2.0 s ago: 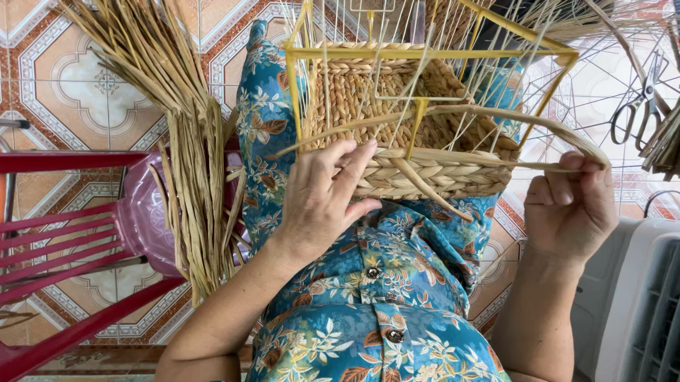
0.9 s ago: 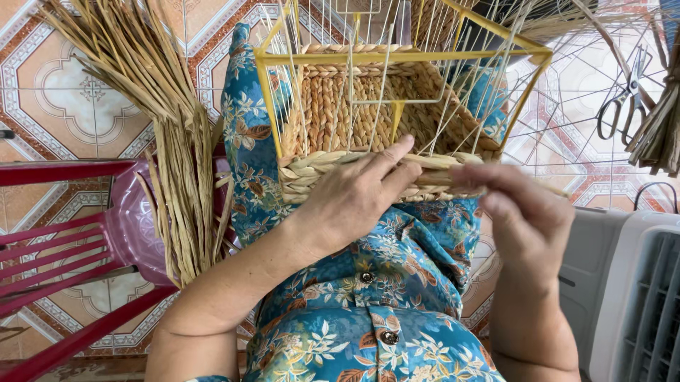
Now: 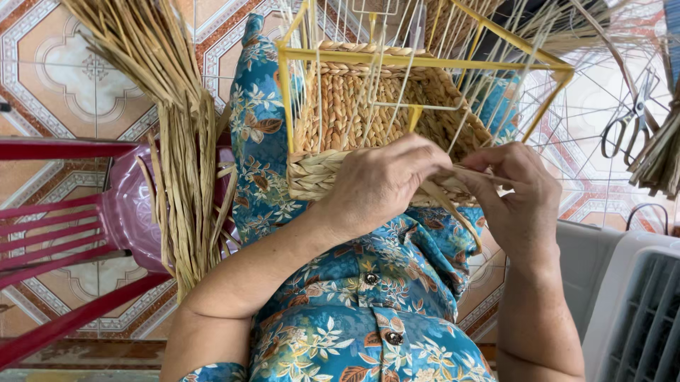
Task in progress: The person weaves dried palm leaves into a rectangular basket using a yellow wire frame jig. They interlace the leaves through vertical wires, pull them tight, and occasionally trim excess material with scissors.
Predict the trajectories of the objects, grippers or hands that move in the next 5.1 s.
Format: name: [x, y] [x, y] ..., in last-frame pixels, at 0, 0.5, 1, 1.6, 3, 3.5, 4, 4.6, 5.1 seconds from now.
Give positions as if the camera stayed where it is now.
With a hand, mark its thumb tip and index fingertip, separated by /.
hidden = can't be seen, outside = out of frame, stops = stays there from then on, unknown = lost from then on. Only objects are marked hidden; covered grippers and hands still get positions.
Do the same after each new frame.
dried palm leaf strand: [452, 210] [452, 210] [452, 210] [452, 210] hidden [429, 196] [567, 149] [483, 168] [489, 174]
short dried palm leaf strand: [478, 175] [527, 124] [527, 124] hidden hidden hidden hidden hidden hidden
wide dried palm leaf strand: hidden hidden [153, 187] [387, 221] [555, 191] [532, 193] [500, 200] [465, 208] [465, 208]
left hand: [432, 172]/[441, 160] [205, 146]/[210, 128] [167, 184]/[163, 188] [334, 247]/[327, 240] [418, 188]/[415, 184] [431, 156]/[426, 147] [429, 171]/[427, 159] [447, 163]/[439, 163] [433, 156]/[439, 147]
right hand: [456, 169]/[485, 172] [535, 176]/[532, 178] [520, 186]/[523, 182] [461, 235]/[457, 176] [431, 175]/[440, 152] [440, 215]/[449, 204] [456, 157]/[460, 138] [494, 186]/[500, 163] [496, 184]/[516, 174]

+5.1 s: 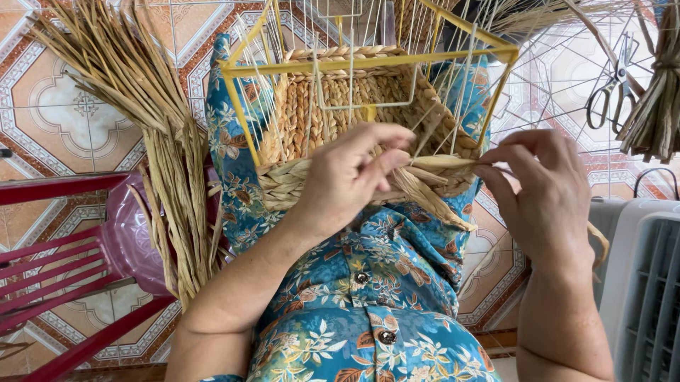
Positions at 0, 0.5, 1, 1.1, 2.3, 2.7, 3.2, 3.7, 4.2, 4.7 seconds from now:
dried palm leaf strand: [462, 164] [460, 181] [457, 203] [457, 203] [449, 195] [579, 130] [555, 180] [491, 150] [483, 157] [493, 188]
wide dried palm leaf strand: [430, 199] [578, 185] [543, 160] [542, 152] [481, 163] [483, 177] [484, 197] [484, 197] [484, 197] [516, 161]
left hand: [397, 155]/[403, 144] [435, 177]/[424, 155] [419, 170]/[419, 157] [418, 167]/[416, 154] [430, 167]/[439, 135] [437, 164]/[432, 157] [438, 164]/[443, 153] [459, 155]/[451, 154] [458, 145]/[459, 127] [476, 180]/[469, 157]
right hand: [470, 174]/[489, 162] [453, 181]/[446, 164] [478, 148]/[477, 144] [518, 140]/[505, 145] [458, 212]/[466, 197] [460, 166]/[458, 141] [473, 151]/[470, 141] [493, 163]/[491, 153] [502, 156]/[509, 146] [509, 167]/[527, 157]

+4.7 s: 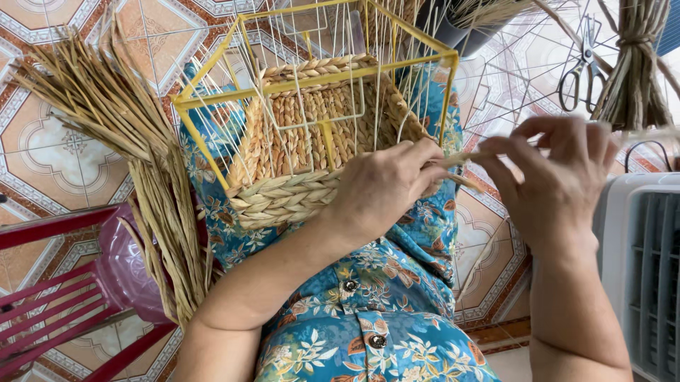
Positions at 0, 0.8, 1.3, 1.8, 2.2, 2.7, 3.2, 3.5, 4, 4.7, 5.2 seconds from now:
dried palm leaf strand: [465, 183] [468, 192] [468, 192] [468, 192] [468, 192] [460, 138] [451, 80] [385, 77] [424, 87] [360, 206] [379, 256]
wide dried palm leaf strand: [473, 157] [486, 31] [510, 105] [522, 158] [439, 279] [399, 264] [387, 272] [387, 272] [387, 272] [387, 272] [254, 119]
left hand: [448, 177]/[438, 154] [437, 139]/[426, 136] [441, 142]/[431, 140] [420, 139]/[421, 113] [447, 180]/[451, 152] [428, 172]/[430, 167] [424, 137]/[433, 113] [430, 126]/[423, 114] [429, 120]/[421, 109] [357, 215]/[360, 225] [387, 199]/[400, 182]
right hand: [479, 160]/[494, 149] [452, 117]/[451, 76] [532, 131]/[520, 124] [598, 154]/[581, 157] [518, 261]/[497, 242] [449, 141]/[452, 134] [449, 132]/[467, 99] [440, 147]/[431, 111] [428, 153]/[426, 121] [444, 178]/[439, 143] [418, 133]/[426, 123]

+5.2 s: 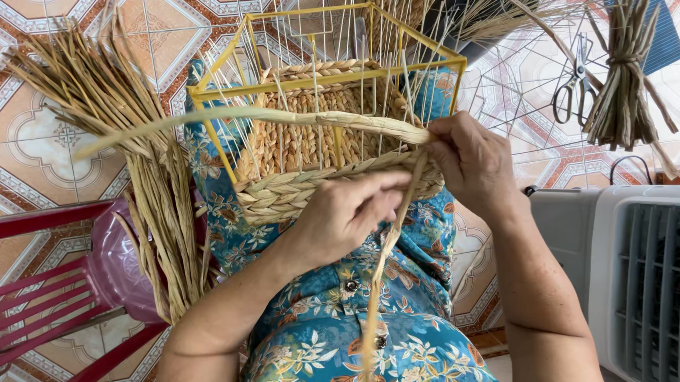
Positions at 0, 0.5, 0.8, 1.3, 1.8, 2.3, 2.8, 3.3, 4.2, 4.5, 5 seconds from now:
woven basket on yellow wire frame: [327, 129] [325, 129] [326, 129] [327, 129] [329, 130] [327, 133] [329, 130] [332, 130] [336, 126] [336, 126] [342, 123]
dried palm leaf strand: [385, 255] [348, 285] [348, 285] [348, 285] [306, 123] [326, 107] [248, 184] [330, 164] [351, 183] [214, 205] [158, 220]
wide dried palm leaf strand: [266, 115] [346, 237] [237, 176] [227, 174] [227, 174] [227, 174] [227, 174] [234, 127] [351, 169] [315, 165] [246, 157]
left hand: [392, 199]/[405, 182] [431, 156]/[430, 145] [394, 183]/[386, 141] [384, 190]/[378, 160] [370, 135]/[389, 148] [411, 189]/[413, 176] [373, 195]/[380, 150] [381, 208]/[361, 183] [333, 183]/[319, 170] [360, 218]/[360, 158] [314, 141]/[353, 143]
right hand: [424, 136]/[432, 126] [441, 133]/[435, 129] [427, 147]/[413, 135] [435, 143]/[438, 136] [416, 146]/[418, 136] [411, 150]/[411, 140] [412, 146]/[417, 142] [394, 146]/[397, 139] [396, 147]/[394, 145] [403, 140]/[399, 129] [382, 154]/[382, 145]

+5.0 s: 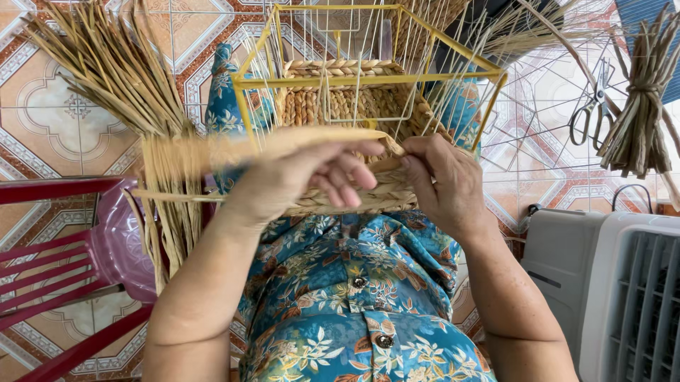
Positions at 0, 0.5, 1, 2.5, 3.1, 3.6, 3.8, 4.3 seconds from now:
woven basket on yellow wire frame: [359, 122] [356, 129] [360, 131] [397, 127] [364, 124] stops
dried palm leaf strand: [186, 197] [186, 197] [256, 184] [252, 174] [252, 174] [237, 183] [237, 181] [236, 177]
wide dried palm leaf strand: [276, 143] [295, 220] [335, 199] [245, 207] stops
long dried palm leaf strand: hidden hidden hidden [139, 199] [63, 224] [249, 221] [250, 224] [236, 251]
left hand: [350, 134]/[386, 140] [406, 182]/[406, 172] [317, 185]/[319, 174] [146, 195]/[137, 199] [91, 238]/[81, 219] [384, 165]/[382, 151] [393, 169]/[390, 151] [387, 184]/[384, 145]

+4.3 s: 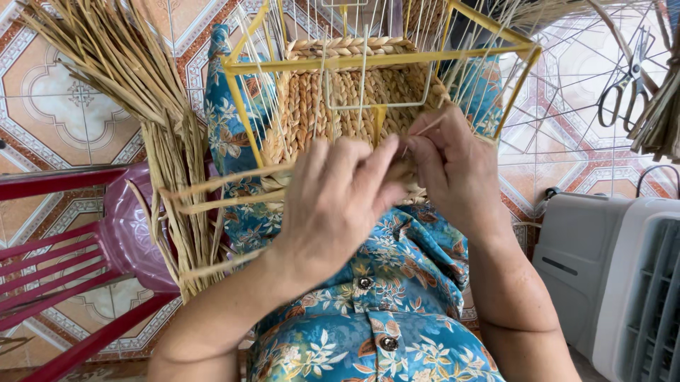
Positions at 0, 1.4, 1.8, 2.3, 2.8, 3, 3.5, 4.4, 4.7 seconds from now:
woven basket on yellow wire frame: [370, 117] [373, 116] [371, 117] [369, 117] [383, 119] stops
dried palm leaf strand: [234, 178] [310, 277] [310, 277] [310, 277] [310, 277] [310, 277] hidden hidden hidden
long dried palm leaf strand: [234, 261] [459, 57] [443, 90] [400, 130] [231, 191] [231, 182] [175, 188] [271, 137] [220, 214]
left hand: [393, 186]/[389, 145] [372, 155]/[374, 147] [342, 162]/[332, 162] [330, 158]/[335, 142] [179, 208]/[164, 186] [256, 247]/[220, 206] [311, 209]/[310, 177] [362, 192]/[366, 182] [341, 197]/[326, 171]
right hand: [414, 142]/[422, 139] [377, 172]/[379, 153] [380, 174]/[378, 156] [420, 162]/[419, 151] [429, 158]/[430, 149] [405, 155]/[405, 144] [370, 185]/[364, 150] [380, 152]/[375, 139] [368, 163]/[353, 146]

